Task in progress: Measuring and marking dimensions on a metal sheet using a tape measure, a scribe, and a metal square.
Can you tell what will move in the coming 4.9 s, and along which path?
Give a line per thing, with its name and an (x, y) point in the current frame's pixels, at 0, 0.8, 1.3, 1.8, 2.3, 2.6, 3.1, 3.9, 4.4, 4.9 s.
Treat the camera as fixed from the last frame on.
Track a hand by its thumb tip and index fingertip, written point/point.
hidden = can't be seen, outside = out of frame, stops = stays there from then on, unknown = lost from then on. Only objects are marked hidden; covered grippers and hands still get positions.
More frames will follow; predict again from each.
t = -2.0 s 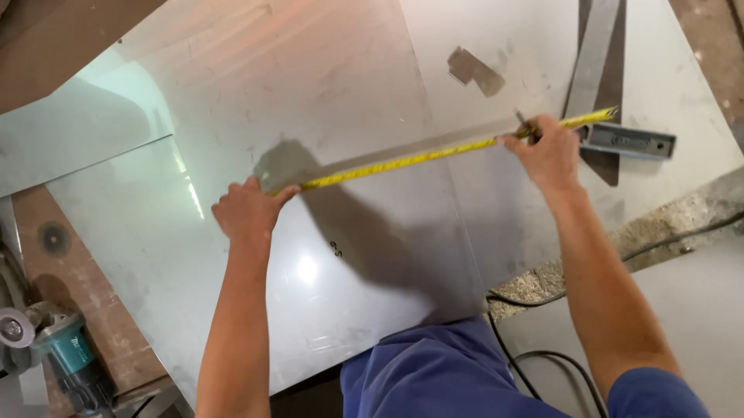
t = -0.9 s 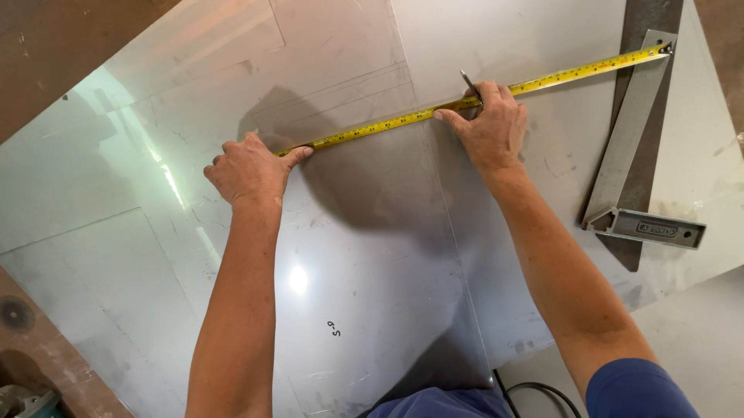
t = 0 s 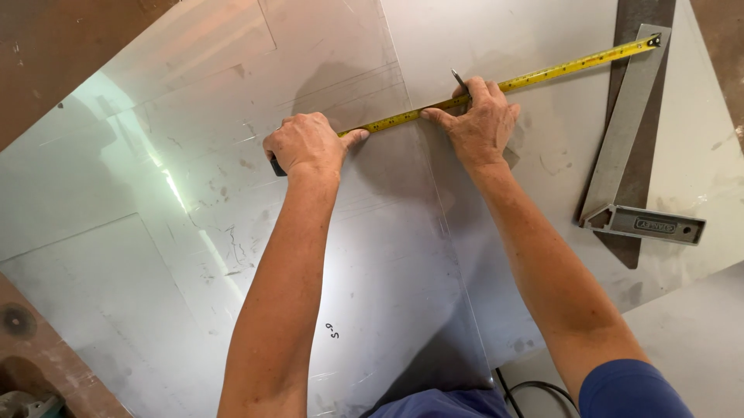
yellow tape measure: (442, 106) (441, 104) (442, 103) (438, 102) (454, 97) (453, 98) (451, 101) (452, 98) (453, 107) (417, 183)
metal scribe: (463, 85) (467, 82) (467, 82) (463, 79) (399, 132) (400, 132) (399, 130) (401, 130) (410, 165) (547, 267)
left hand: (371, 140)/(309, 151) (373, 140)/(314, 156) (374, 141)/(317, 157) (372, 139)/(315, 153) (371, 139)/(316, 154) (371, 140)/(316, 155) (369, 140)/(315, 150) (372, 141)/(317, 148) (371, 143)/(312, 142) (284, 227)/(270, 224)
right hand: (422, 114)/(458, 99) (423, 112)/(460, 98) (424, 112)/(460, 98) (426, 107)/(460, 86) (404, 152)/(398, 128) (408, 152)/(400, 128) (408, 156)/(400, 127) (408, 143)/(401, 126) (421, 177)/(412, 149) (520, 265)/(550, 235)

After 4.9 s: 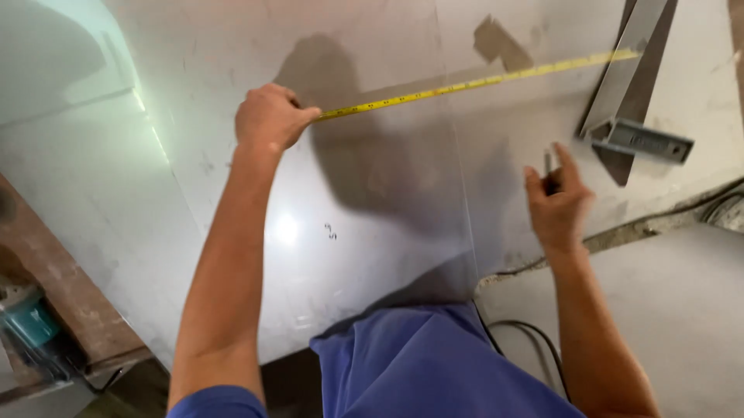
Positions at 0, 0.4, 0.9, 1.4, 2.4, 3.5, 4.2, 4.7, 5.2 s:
yellow tape measure: (442, 91) (386, 220) (335, 299) (322, 251) (327, 251) (336, 247) (338, 253) (341, 255) (346, 262)
metal scribe: (549, 172) (545, 215) (514, 238) (481, 214) (470, 225) (481, 225) (480, 225) (478, 223) (487, 243)
left hand: (313, 120)/(298, 119) (242, 284)/(245, 275) (186, 358)/(189, 344) (213, 277)/(182, 286) (238, 270)/(197, 275) (242, 259)/(207, 262) (252, 272)/(206, 277) (254, 279)/(210, 283) (258, 288)/(212, 290)
right hand: (524, 172)/(553, 143) (517, 226)/(552, 172) (504, 252)/(508, 240) (467, 233)/(470, 223) (453, 240)/(452, 229) (465, 240)/(467, 232) (462, 240)/(466, 231) (462, 241)/(467, 230) (470, 251)/(472, 246)

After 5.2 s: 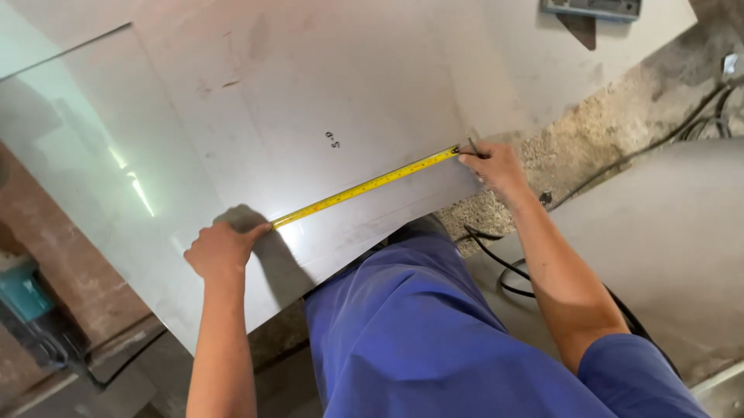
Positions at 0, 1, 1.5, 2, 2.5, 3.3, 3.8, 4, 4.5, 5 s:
yellow tape measure: (349, 193) (356, 191) (361, 178) (353, 165) (348, 165) (361, 162) (348, 88) (323, 34) outside outside
metal scribe: (475, 150) (473, 157) (481, 145) (490, 131) (486, 130) (480, 119) (460, 15) outside outside outside
left hand: (273, 231)/(231, 242) (269, 234)/(225, 249) (274, 217)/(237, 225) (276, 193)/(234, 204) (278, 195)/(236, 203) (289, 201)/(253, 215) (252, 150)/(235, 158) (236, 90)/(212, 106) (242, 18)/(214, 41) outside/(220, 2)
right hand: (461, 160)/(462, 157) (458, 158)/(457, 158) (463, 142)/(467, 148) (472, 128)/(479, 135) (468, 126)/(475, 131) (459, 127)/(471, 111) (437, 36)/(451, 28) outside outside outside

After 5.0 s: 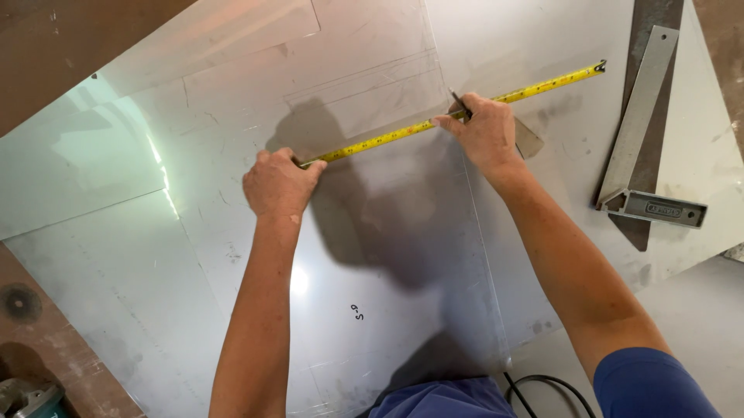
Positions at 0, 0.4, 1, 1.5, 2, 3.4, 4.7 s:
yellow tape measure: (418, 127) (423, 101) (430, 93) (378, 111) (323, 161) stops
metal scribe: (463, 106) (486, 75) (477, 73) (469, 75) (438, 104) (444, 101) (457, 94)
left hand: (323, 165)/(293, 168) (300, 143)/(257, 157) (313, 133)/(267, 141) (257, 164)/(210, 176) (224, 206)/(172, 223) (215, 212)/(170, 229) (223, 204)/(174, 222)
right hand: (435, 121)/(459, 115) (454, 91)/(475, 88) (448, 90)/(468, 82) (449, 89)/(465, 83) (418, 124)/(435, 119) (427, 127)/(445, 123) (441, 126)/(463, 118)

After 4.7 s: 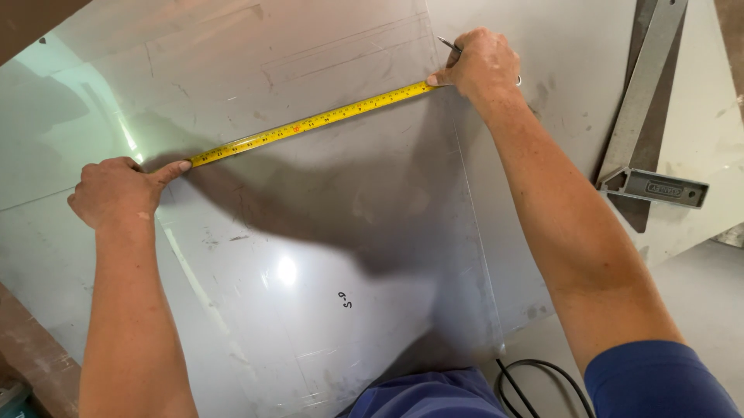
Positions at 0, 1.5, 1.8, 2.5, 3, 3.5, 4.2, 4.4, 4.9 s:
yellow tape measure: (305, 125) (351, 117) (332, 119) (307, 116) (284, 94) (282, 89) (304, 87) (306, 88) (304, 82)
metal scribe: (450, 46) hidden (354, 101) (372, 108) (383, 51) (370, 35) (406, 48) (409, 51) (425, 53)
left hand: (195, 171)/(144, 190) (220, 145)/(155, 152) (225, 140)/(159, 144) (182, 167)/(124, 188) (149, 190)/(92, 227) (156, 198)/(106, 242) (175, 169)/(123, 202) (176, 167)/(123, 202) (169, 148)/(112, 176)

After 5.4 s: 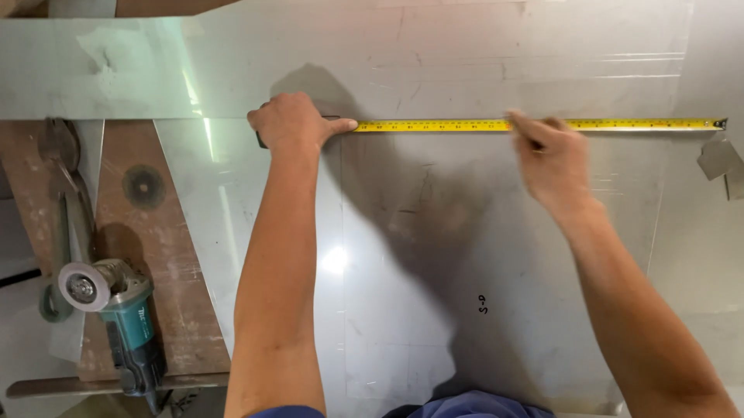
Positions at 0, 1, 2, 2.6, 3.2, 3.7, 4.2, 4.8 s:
yellow tape measure: (488, 124) (509, 144) (510, 144) (419, 140) (510, 141) (503, 134) (513, 135) (467, 140)
metal scribe: (532, 142) (440, 136) (433, 137) (428, 130) (425, 133) (422, 127) (422, 127) (500, 69)
left hand: (358, 133)/(301, 135) (373, 148)/(315, 140) (375, 150)/(317, 140) (371, 149)/(314, 143) (367, 151)/(309, 146) (363, 145)/(305, 141) stops
right hand: (517, 131)/(512, 113) (432, 147)/(430, 128) (438, 137)/(427, 134) (440, 129)/(425, 133) (428, 133)/(417, 132) (428, 131)/(416, 130) (424, 129)/(418, 129) (491, 65)/(501, 58)

